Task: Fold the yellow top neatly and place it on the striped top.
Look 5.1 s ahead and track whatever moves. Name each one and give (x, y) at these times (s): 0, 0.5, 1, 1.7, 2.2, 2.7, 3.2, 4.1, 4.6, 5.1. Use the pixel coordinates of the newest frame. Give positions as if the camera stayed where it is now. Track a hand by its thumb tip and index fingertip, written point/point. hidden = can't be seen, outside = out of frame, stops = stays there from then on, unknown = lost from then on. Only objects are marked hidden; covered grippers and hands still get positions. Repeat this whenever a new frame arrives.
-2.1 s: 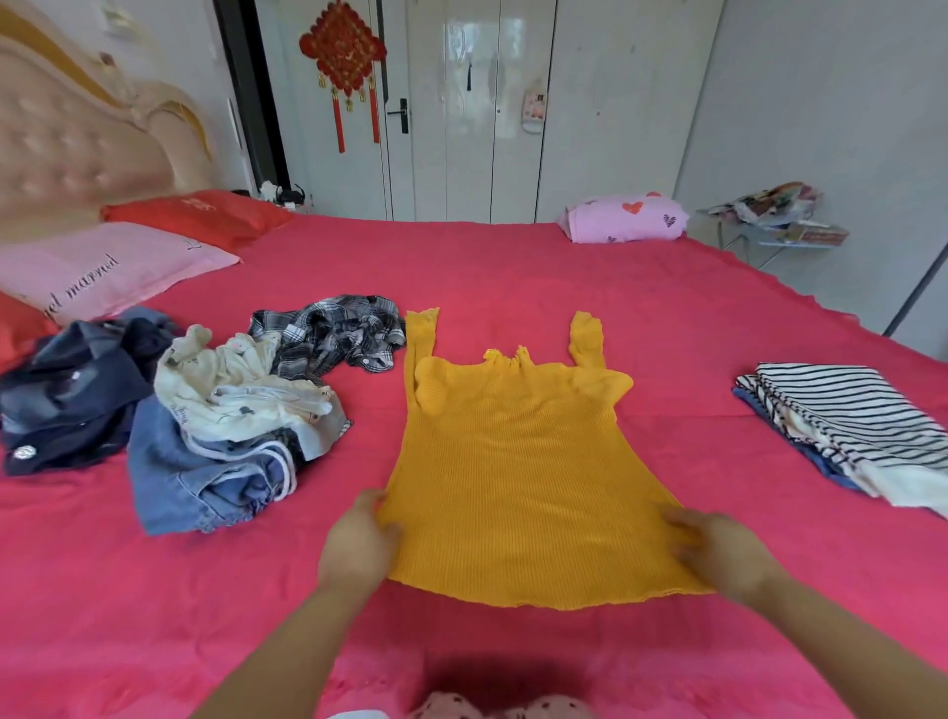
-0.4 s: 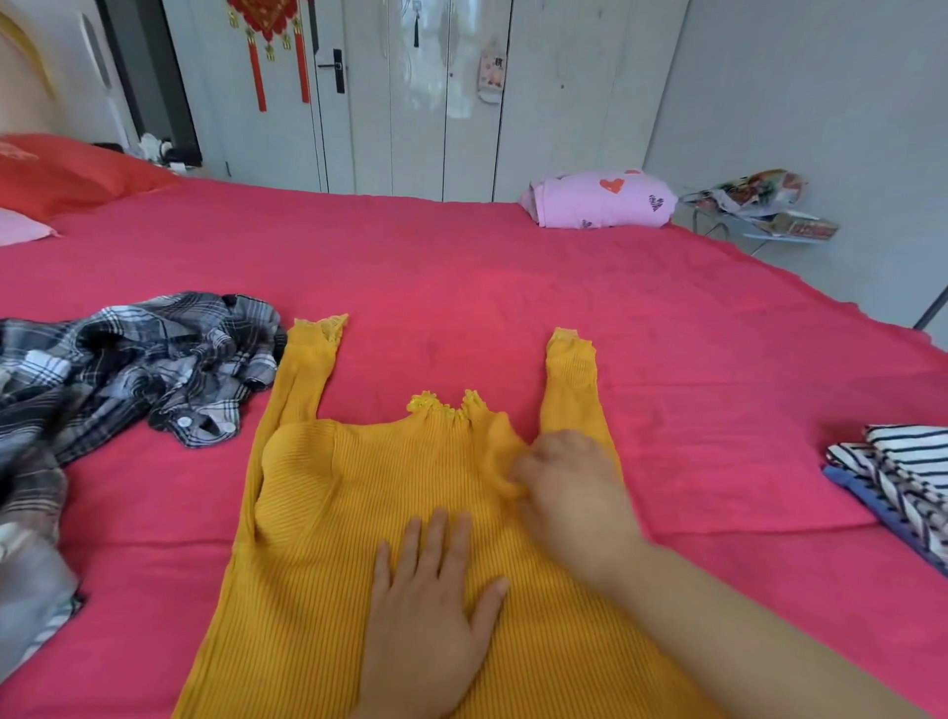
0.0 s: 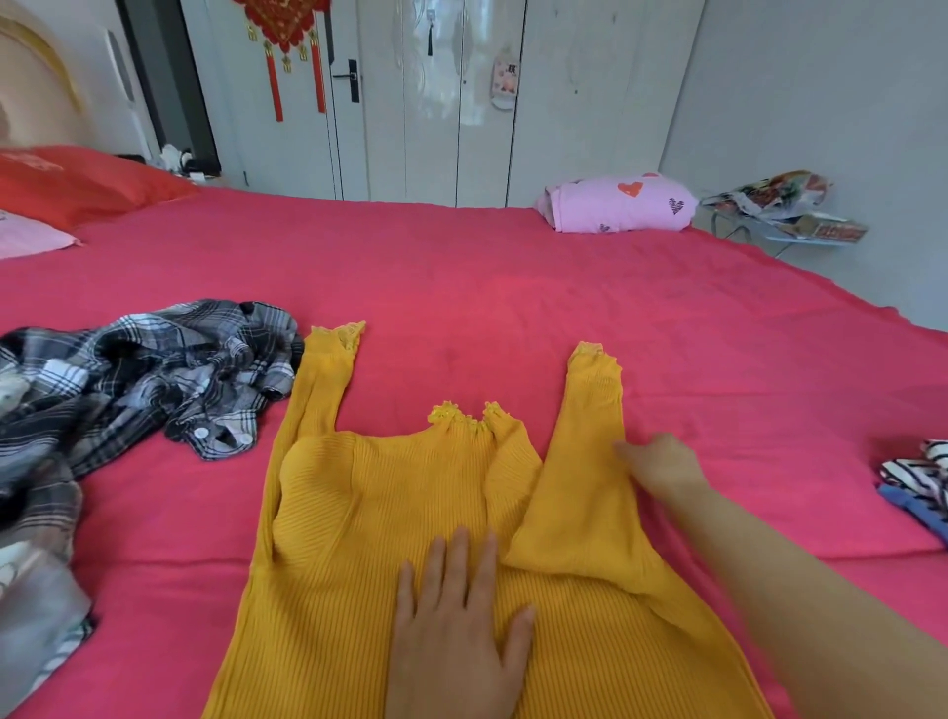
yellow ribbed top: (452, 600) (463, 635) outside outside outside (475, 693) (497, 688) (493, 693) (491, 684) (498, 624)
left hand: (524, 588)/(485, 561) (517, 578)/(485, 519) outside/(408, 690) outside outside/(511, 622) outside/(525, 669) outside/(522, 634) outside/(509, 627) (352, 508)/(322, 452) (284, 430)/(260, 419)
right hand: (617, 449)/(628, 467) (580, 446)/(551, 384) outside (733, 617)/(723, 584) (637, 545)/(636, 506) (543, 507)/(551, 488) (627, 435)/(630, 424) (667, 510)/(647, 461) (574, 567)/(577, 514) (564, 557)/(569, 520)

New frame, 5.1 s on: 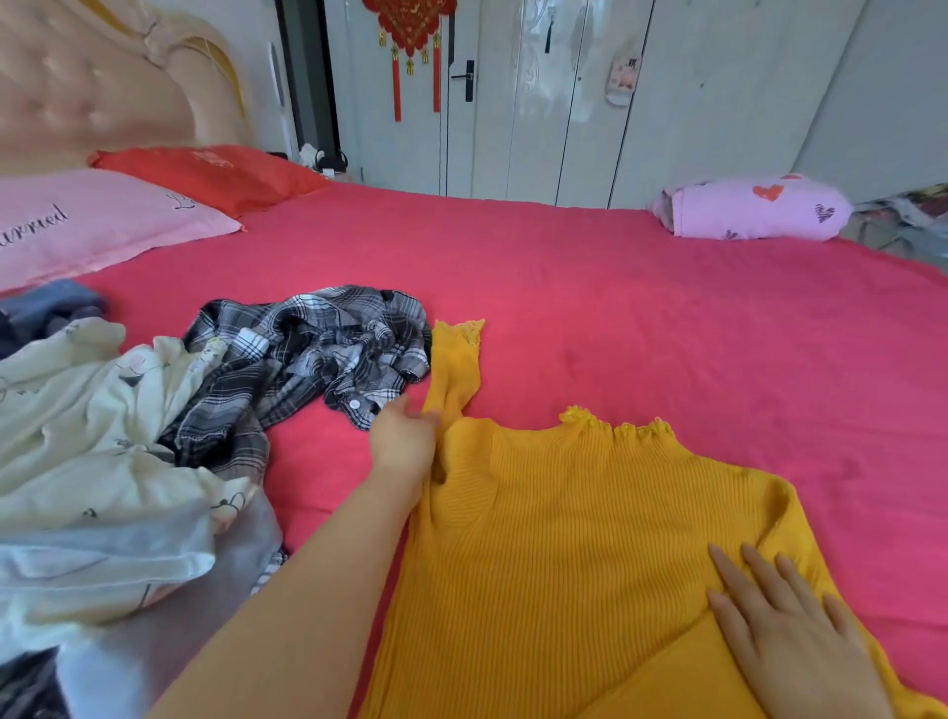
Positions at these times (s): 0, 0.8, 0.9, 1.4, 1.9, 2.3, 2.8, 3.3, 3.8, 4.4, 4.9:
yellow ribbed top: (615, 630) (626, 696) (620, 687) outside outside outside outside outside (622, 673) (622, 662) (625, 705)
left hand: (431, 410)/(407, 398) outside/(620, 676) outside/(617, 681) outside outside outside outside (494, 631)/(526, 537) (462, 540)/(496, 492) (405, 575)/(425, 545) (527, 594)/(511, 523)
right hand: (708, 578)/(705, 540) (534, 525)/(552, 491) (553, 537)/(555, 522) outside outside outside outside outside/(726, 658) (561, 492)/(545, 487) (502, 416)/(492, 413) outside/(536, 604)

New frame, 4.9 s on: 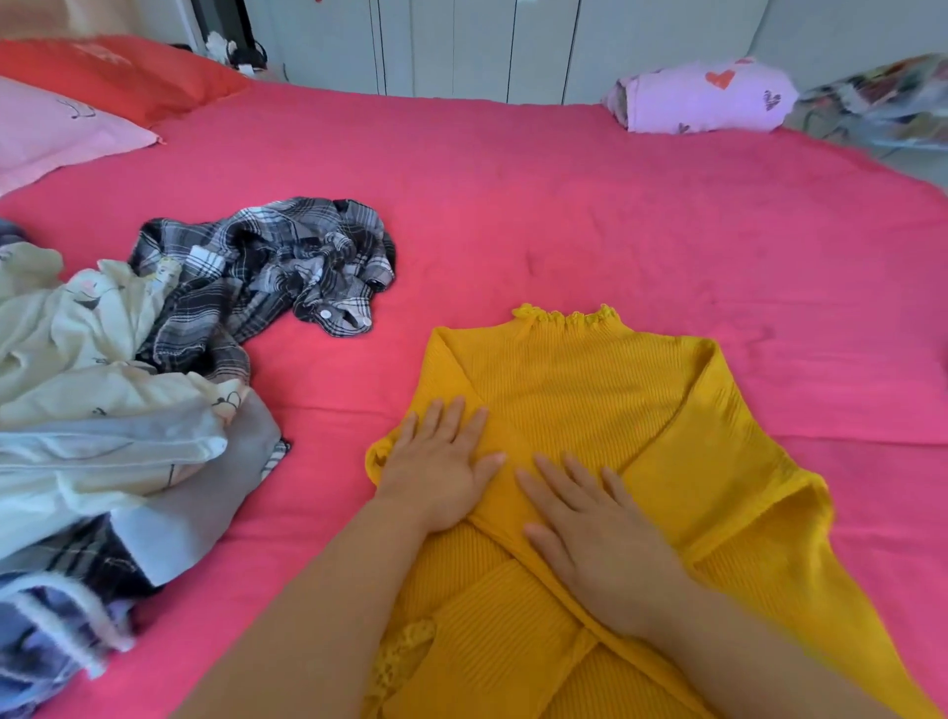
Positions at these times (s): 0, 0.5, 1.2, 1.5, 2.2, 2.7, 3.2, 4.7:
yellow ribbed top: (592, 511) (592, 511) (592, 511) (582, 548) (620, 476) (585, 421) stops
left hand: (500, 452)/(482, 402) (564, 530)/(538, 450) outside outside (394, 385)/(428, 414) (518, 403)/(505, 359) (537, 438)/(505, 379) (607, 667)/(536, 520)
right hand: (527, 525)/(508, 454) (753, 715)/(673, 582) outside outside outside/(926, 475) (651, 397)/(648, 365) (709, 437)/(661, 392) (770, 655)/(709, 523)

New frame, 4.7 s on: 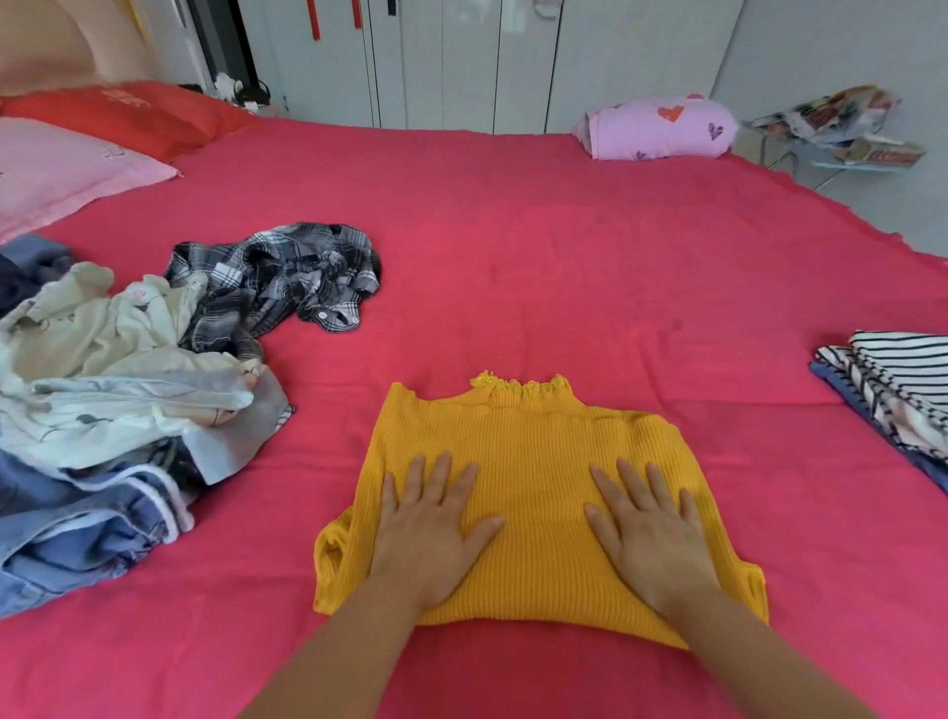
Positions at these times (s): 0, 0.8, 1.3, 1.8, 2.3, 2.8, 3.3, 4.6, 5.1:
yellow ribbed top: (533, 504) (520, 504) (494, 507) (424, 517) (434, 501) (435, 514) (434, 515) (590, 500) outside
left hand: (501, 521)/(474, 454) (577, 541)/(545, 481) (486, 470)/(470, 434) (384, 461)/(368, 401) (389, 516)/(453, 470) (370, 554)/(431, 503) (392, 555)/(432, 477) (544, 449)/(508, 427) (917, 416)/(846, 400)
right hand: (606, 514)/(599, 454) (667, 531)/(691, 481) (585, 449)/(563, 391) (476, 476)/(446, 428) (521, 585)/(483, 484) (527, 606)/(476, 519) (466, 559)/(472, 494) (645, 464)/(659, 443) outside

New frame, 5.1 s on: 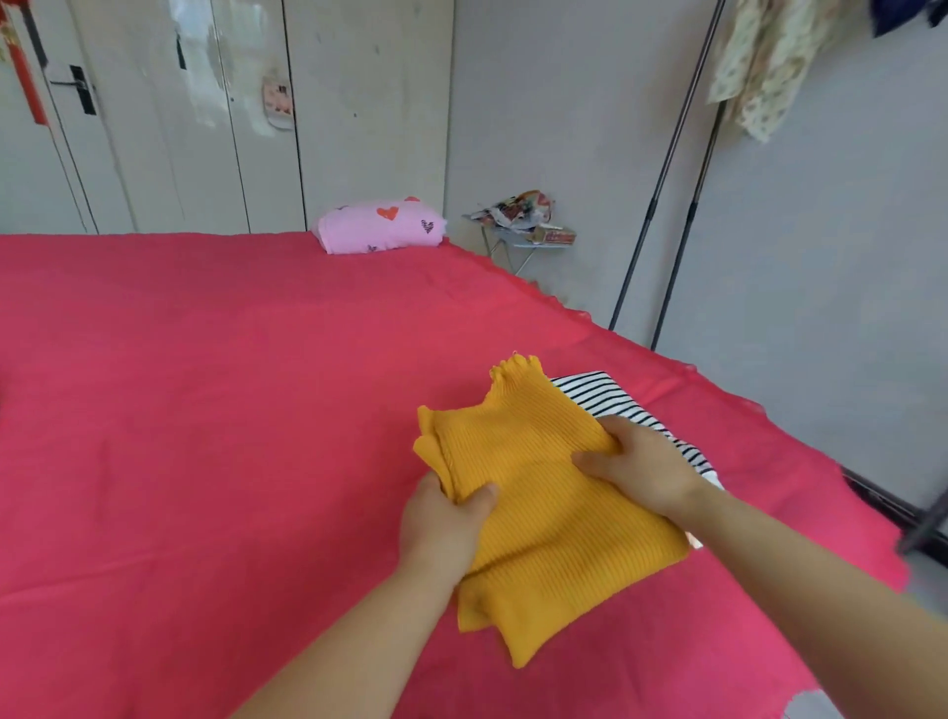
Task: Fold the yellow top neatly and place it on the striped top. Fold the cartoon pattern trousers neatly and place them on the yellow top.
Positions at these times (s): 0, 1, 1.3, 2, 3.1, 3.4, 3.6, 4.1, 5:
yellow ribbed top: (545, 504) (428, 507) stops
cream cartoon pattern trousers: outside outside outside outside outside outside outside (153, 687) outside
left hand: (491, 475)/(457, 469) (613, 512)/(594, 464) (464, 505)/(460, 453) outside outside outside outside outside outside
right hand: (573, 454)/(576, 435) (601, 445)/(602, 422) (528, 467)/(537, 463) outside outside (373, 511)/(361, 460) (419, 581)/(374, 526) (238, 638)/(254, 623) (224, 397)/(276, 441)

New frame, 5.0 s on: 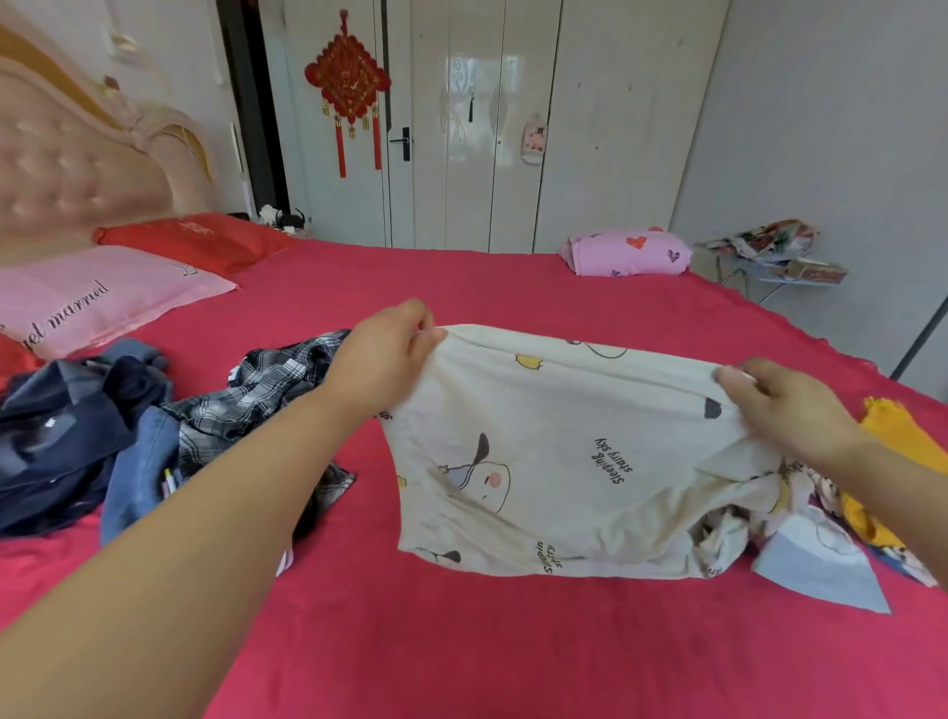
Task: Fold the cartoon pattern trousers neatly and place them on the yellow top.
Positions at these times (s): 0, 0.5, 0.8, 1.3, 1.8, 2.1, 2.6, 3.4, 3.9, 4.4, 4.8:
cream cartoon pattern trousers: (592, 467) (588, 496) (568, 428) (575, 427) (539, 536) (538, 510) (523, 505) (481, 500) (490, 525) (459, 525) (474, 517)
left hand: (438, 322)/(425, 333) (437, 436)/(410, 431) (420, 333)/(403, 340) (410, 430)/(410, 423) (358, 621)/(358, 593) (406, 504)/(400, 495) (390, 498)/(343, 502) (317, 420)/(300, 387) (442, 531)/(421, 501) (556, 496)/(541, 464) (551, 513)/(531, 479)
right hand: (717, 370)/(732, 399) (691, 460)/(707, 463) (686, 353)/(684, 361) (734, 439)/(693, 431) (726, 614)/(728, 604) (643, 456)/(651, 460) (530, 482)/(523, 461) (426, 562)/(407, 530) (497, 542)/(487, 517) (640, 515)/(645, 471) (780, 469)/(740, 443)

